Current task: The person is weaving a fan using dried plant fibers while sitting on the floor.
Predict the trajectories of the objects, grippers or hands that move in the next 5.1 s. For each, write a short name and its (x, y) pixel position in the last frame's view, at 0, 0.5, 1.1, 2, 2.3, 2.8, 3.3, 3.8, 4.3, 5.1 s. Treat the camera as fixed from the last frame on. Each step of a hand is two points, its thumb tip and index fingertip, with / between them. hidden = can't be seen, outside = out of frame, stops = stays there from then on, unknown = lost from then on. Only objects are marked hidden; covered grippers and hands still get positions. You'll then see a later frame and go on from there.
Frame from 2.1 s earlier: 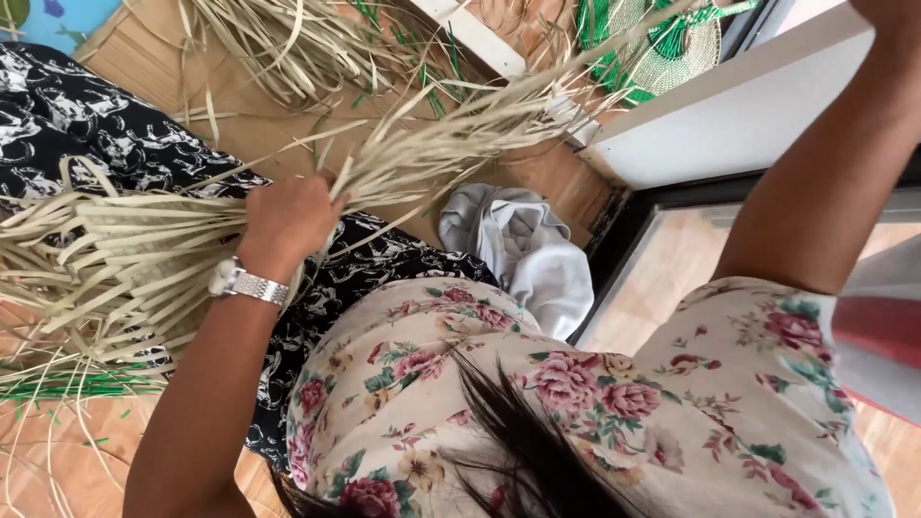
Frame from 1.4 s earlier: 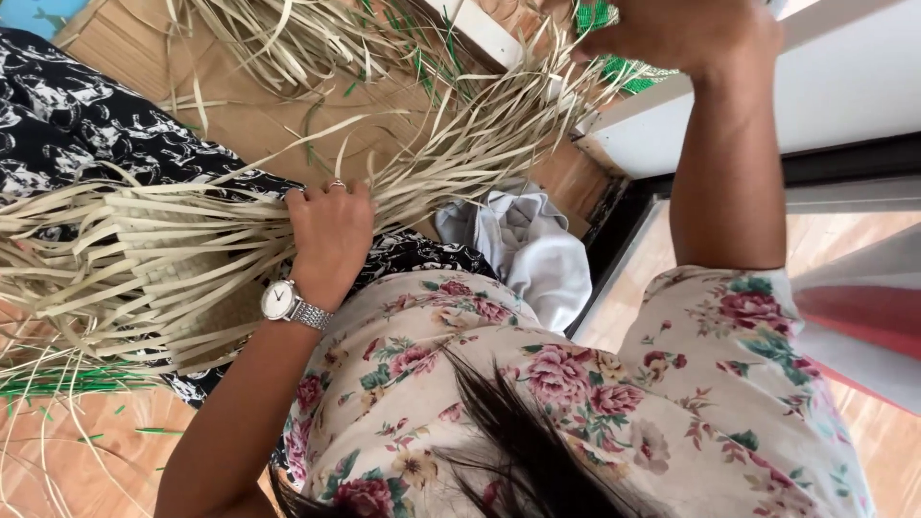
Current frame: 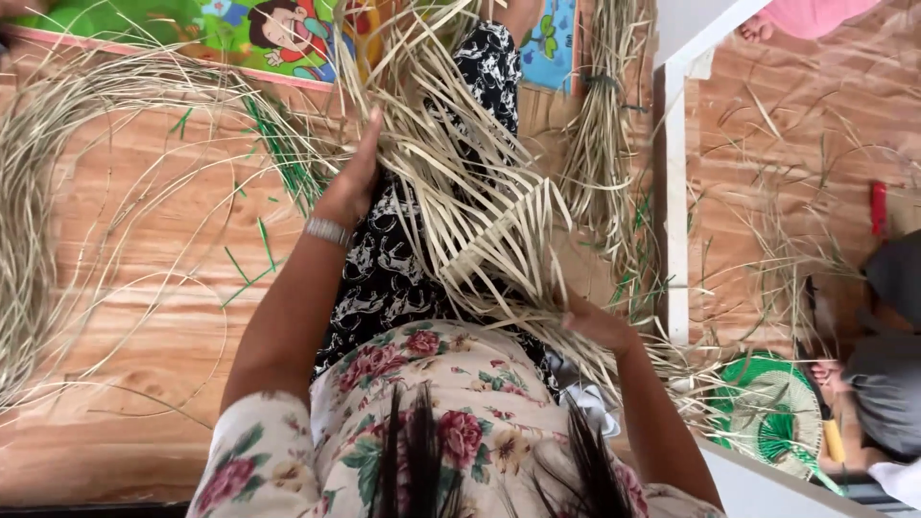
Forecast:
partly woven straw fan with long loose fibers: (497, 245) (469, 245) (462, 246) (436, 222) (462, 197) (476, 206) (448, 217) (453, 215) (475, 210) (477, 206)
left hand: (375, 97)/(378, 126) (431, 65)/(407, 82) outside outside outside (401, 177)/(409, 172) (381, 216)/(387, 219) (377, 225)/(378, 224) (366, 223)/(372, 213) (361, 223)/(367, 211)
right hand: (552, 313)/(544, 269) (524, 365)/(525, 356) (504, 349)/(507, 331) (490, 327)/(494, 313) (491, 333)/(504, 330) (488, 364)/(517, 360) (519, 362)/(532, 295) (497, 309)/(505, 265) (628, 232)/(621, 226) (629, 189)/(624, 194)

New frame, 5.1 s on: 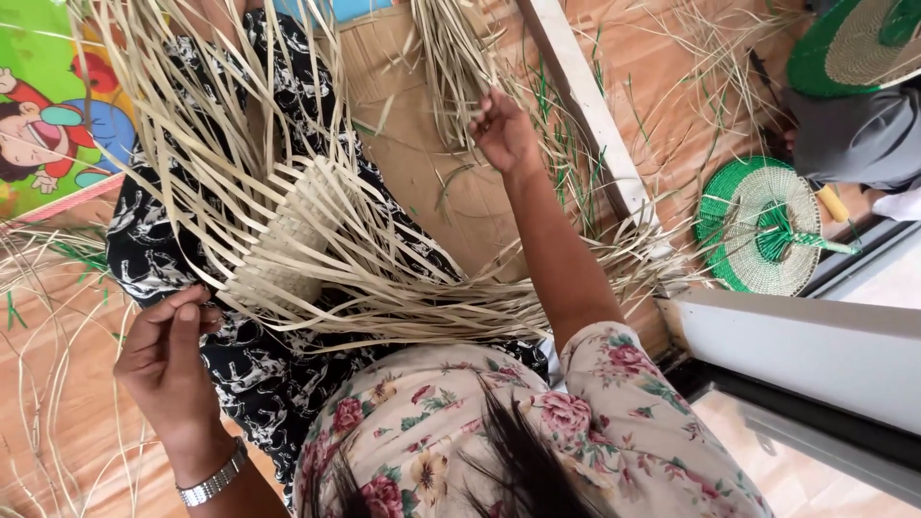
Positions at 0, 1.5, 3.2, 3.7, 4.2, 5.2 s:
partly woven straw fan with long loose fibers: (289, 239) (326, 217) stops
single long dried fiber strip: (482, 98) (704, 127) (401, 105) (421, 132) (274, 46) outside
left hand: (189, 308)/(188, 292) (681, 108)/(655, 116) unknown

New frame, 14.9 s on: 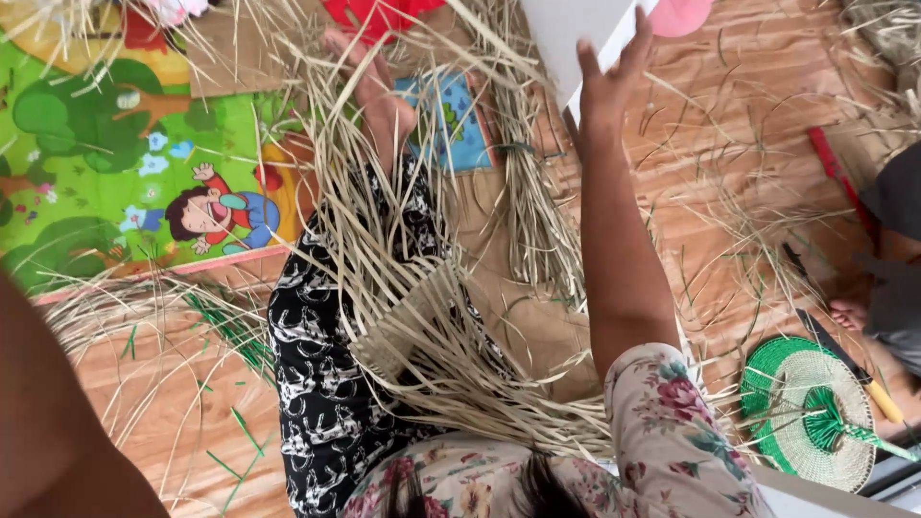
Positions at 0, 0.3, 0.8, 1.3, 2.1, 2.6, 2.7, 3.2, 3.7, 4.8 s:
partly woven straw fan with long loose fibers: (409, 319) (409, 319) (387, 345) (384, 345) (372, 339) (383, 340) (386, 340) (386, 328) (393, 315) (442, 344)
single long dried fiber strip: hidden hidden hidden hidden (278, 394) (287, 417) (290, 420) (292, 417) (306, 395) (319, 410)
left hand: (364, 62)/(388, 49) (388, 273)/(403, 265) (365, 286)/(395, 271) (364, 303)/(379, 280) (115, 487)/outside (369, 299)/(343, 301) (368, 299)/(351, 303) (367, 303)/(359, 314) (370, 310)/(368, 320) (417, 343)/(423, 348)
right hand: (581, 49)/(639, 8) (435, 252)/(411, 229) (399, 281)/(396, 281) (386, 290)/(385, 291) (388, 289)/(388, 291) (380, 290)/(376, 292) (378, 292)/(375, 295) (377, 295)/(376, 296) (414, 267)/(416, 269) (476, 327)/(486, 335)

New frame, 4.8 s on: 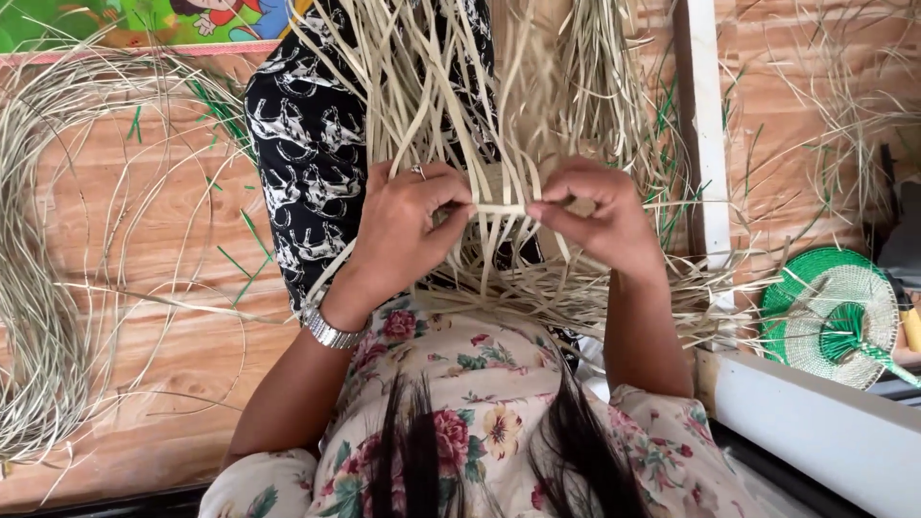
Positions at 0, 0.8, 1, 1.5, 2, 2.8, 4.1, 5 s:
partly woven straw fan with long loose fibers: (489, 216) (474, 216) (469, 221) (476, 222) (466, 217) (475, 214) (475, 222) (485, 216)
single long dried fiber strip: (343, 256) (361, 243) (363, 237) (368, 235) (366, 236) (367, 235) (371, 232) (373, 228)
left hand: (463, 208)/(469, 214) (462, 195)/(466, 192) (460, 185)/(465, 184) (468, 184)/(467, 186) (463, 180)/(461, 184) (466, 179)/(465, 182) (479, 192)/(475, 190) (481, 190)/(474, 195)
right hand: (534, 205)/(544, 217) (475, 170)/(470, 172) (474, 211)/(474, 210) (475, 195)/(477, 169) (482, 206)/(477, 216) (545, 222)/(551, 219) (495, 197)/(482, 190) (486, 165)/(482, 169)

